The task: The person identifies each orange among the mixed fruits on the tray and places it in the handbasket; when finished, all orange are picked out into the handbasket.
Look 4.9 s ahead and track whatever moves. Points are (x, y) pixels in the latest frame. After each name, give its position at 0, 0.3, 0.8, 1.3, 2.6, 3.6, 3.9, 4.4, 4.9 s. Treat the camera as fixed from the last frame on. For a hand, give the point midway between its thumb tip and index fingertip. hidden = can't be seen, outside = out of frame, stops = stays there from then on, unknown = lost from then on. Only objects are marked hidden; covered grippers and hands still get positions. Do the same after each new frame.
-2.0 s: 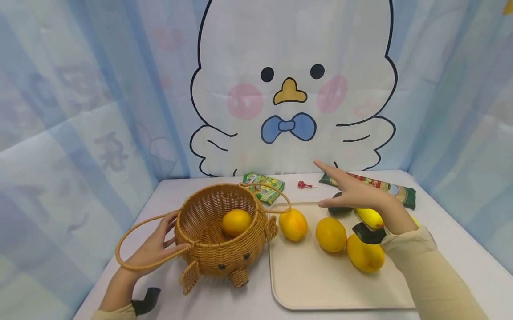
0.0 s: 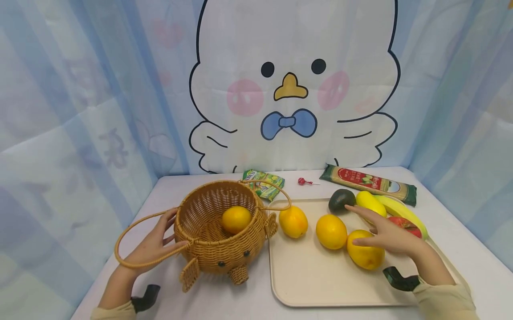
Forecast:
orange: (366, 251) (366, 251) (365, 249) (365, 249) (369, 244) (374, 225) (371, 223) (364, 219) (361, 219)
right hand: (349, 221) (353, 232) (358, 244) (359, 244) (361, 239) (368, 222) (365, 219) (358, 217) (354, 216)

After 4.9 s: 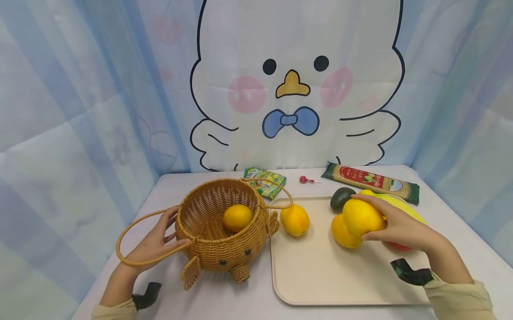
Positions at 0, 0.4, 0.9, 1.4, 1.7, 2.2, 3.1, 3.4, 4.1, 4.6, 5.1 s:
orange: (363, 218) (363, 217) (358, 216) (353, 215) (352, 216) (346, 217) (338, 216) (336, 215) (331, 213) (328, 213) (325, 211)
right hand: (356, 215) (355, 215) (351, 214) (346, 213) (344, 213) (339, 215) (332, 213) (330, 212) (325, 212) (321, 211) (318, 210)

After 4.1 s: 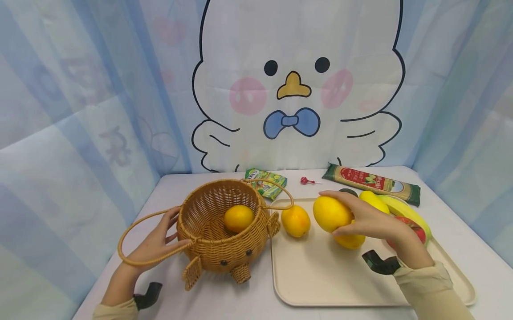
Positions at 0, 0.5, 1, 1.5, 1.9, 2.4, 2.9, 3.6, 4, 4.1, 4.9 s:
orange: (332, 214) (329, 213) (326, 212) (322, 210) (318, 209) (311, 207) (306, 204) (299, 205) (296, 204) (294, 204) (290, 204)
right hand: (326, 212) (322, 212) (319, 210) (317, 209) (311, 208) (305, 206) (300, 204) (294, 205) (291, 205) (290, 204) (285, 204)

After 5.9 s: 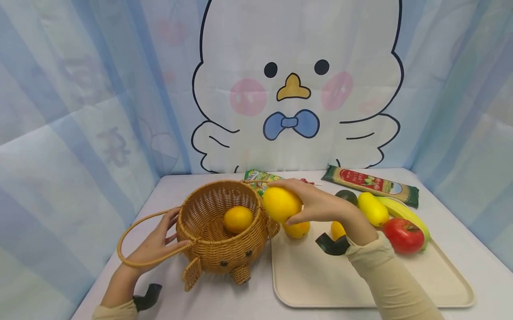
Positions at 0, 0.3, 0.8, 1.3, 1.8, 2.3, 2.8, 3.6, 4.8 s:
orange: (281, 204) (279, 204) (273, 204) (266, 204) (259, 202) (247, 196) (230, 189) (207, 191) (201, 205)
right hand: (278, 204) (275, 204) (270, 203) (262, 204) (256, 202) (244, 195) (228, 188) (205, 190) (201, 205)

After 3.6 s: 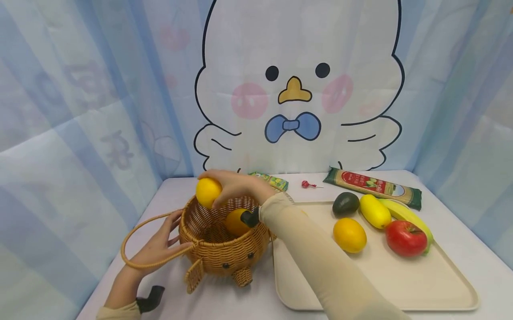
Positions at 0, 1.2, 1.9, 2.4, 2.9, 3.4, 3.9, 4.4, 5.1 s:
orange: (209, 193) (203, 207) (205, 211) (205, 220) (206, 226) (206, 233) hidden hidden (217, 235)
right hand: (208, 192) (203, 207) (204, 211) (205, 219) (204, 222) (207, 234) (206, 238) stops

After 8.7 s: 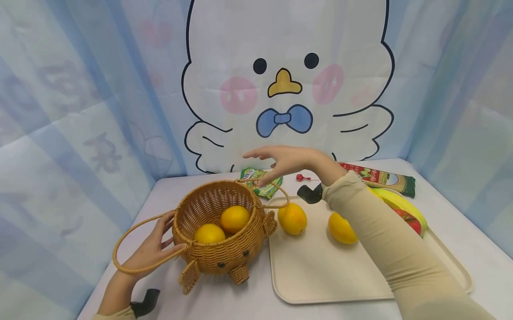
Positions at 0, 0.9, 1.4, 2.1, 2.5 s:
right hand: (252, 170) (303, 158) (335, 157) (345, 182) (347, 196)

